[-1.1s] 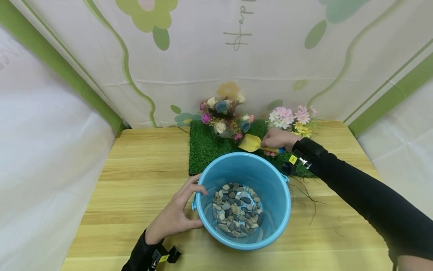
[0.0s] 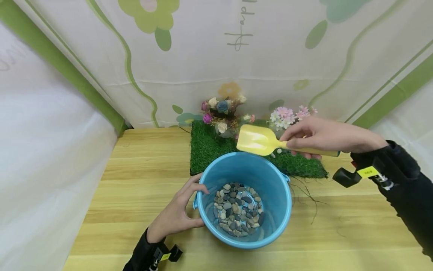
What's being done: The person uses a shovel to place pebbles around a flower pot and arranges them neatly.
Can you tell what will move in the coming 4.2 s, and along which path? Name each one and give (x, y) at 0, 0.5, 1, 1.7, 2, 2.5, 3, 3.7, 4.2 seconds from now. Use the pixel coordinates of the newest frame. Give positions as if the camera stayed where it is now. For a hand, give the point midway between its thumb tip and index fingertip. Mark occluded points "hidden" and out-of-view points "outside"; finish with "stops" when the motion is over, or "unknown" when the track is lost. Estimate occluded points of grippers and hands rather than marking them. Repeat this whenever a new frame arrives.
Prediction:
yellow toy shovel with blue handle tip: (275, 144) (255, 177) (246, 194) (241, 194) (242, 197) (239, 200) (237, 205) stops
right hand: (286, 147) (263, 178) (255, 197) (251, 199) (250, 200) (248, 202) stops

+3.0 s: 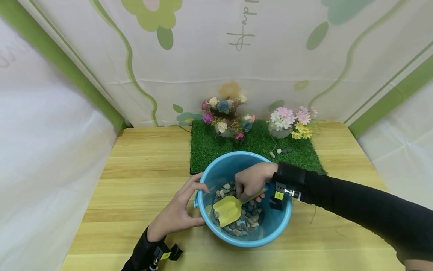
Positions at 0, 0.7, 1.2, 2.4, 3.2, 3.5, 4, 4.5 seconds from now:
yellow toy shovel with blue handle tip: (237, 204) (238, 206) (239, 205) (241, 202) (241, 198) (246, 192) (256, 165) (264, 141)
brownish-gray pebble: (216, 215) (219, 219) (219, 221) (221, 223) (217, 219) (217, 211) (225, 171) (235, 136)
right hand: (247, 203) (249, 202) (248, 202) (248, 195) (249, 191) (253, 186) (265, 163) (272, 143)

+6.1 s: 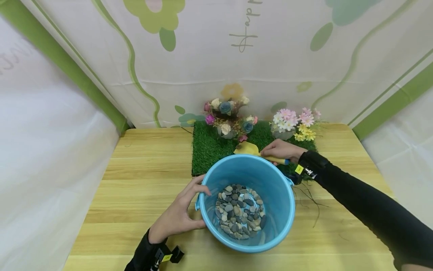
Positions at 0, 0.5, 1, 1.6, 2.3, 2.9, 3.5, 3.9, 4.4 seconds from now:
yellow toy shovel with blue handle tip: (257, 153) (256, 152) (257, 150) (266, 143) (257, 147) (254, 181) (253, 192) (250, 199) (249, 197)
right hand: (262, 156) (261, 156) (262, 151) (273, 145) (266, 150) (262, 185) (261, 198) (260, 207) (257, 204)

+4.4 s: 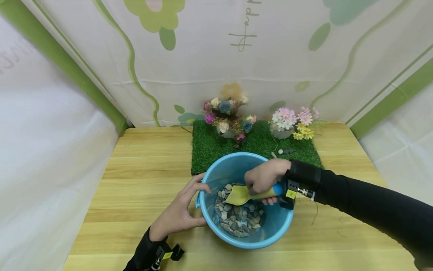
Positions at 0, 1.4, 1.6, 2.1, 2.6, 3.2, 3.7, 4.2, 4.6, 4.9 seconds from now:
round light gray pebble: (228, 187) (228, 187) (228, 187) (228, 187) (226, 186) (223, 186) (220, 184) (218, 182) (217, 178) (218, 175)
right hand: (257, 202) (252, 201) (251, 201) (251, 200) (249, 197) (249, 200) (252, 201) (253, 200) (255, 197) (256, 195)

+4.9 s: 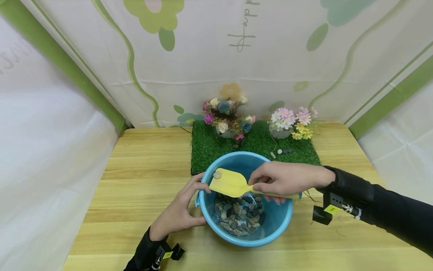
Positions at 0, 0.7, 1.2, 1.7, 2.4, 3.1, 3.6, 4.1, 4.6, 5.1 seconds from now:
yellow toy shovel with blue handle tip: (246, 187) (251, 165) (255, 145) (243, 149) (242, 149) (241, 149) (243, 149) (242, 148) (245, 145) (249, 136)
round light gray pebble: (217, 175) (222, 150) (231, 132) (228, 145) (229, 146) (229, 147) (229, 146) (226, 145) hidden hidden
right hand: (255, 194) (258, 170) (261, 148) (252, 157) unknown

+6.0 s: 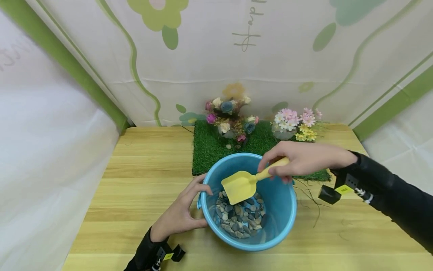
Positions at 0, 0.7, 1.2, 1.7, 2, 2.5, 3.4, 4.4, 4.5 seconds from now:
yellow toy shovel with blue handle tip: (252, 181) (253, 196) (254, 199) (249, 200) (242, 200) (240, 201) stops
right hand: (264, 175) (257, 191) (257, 194) (253, 193) (249, 193) (246, 195) (245, 198) (252, 198) (251, 200)

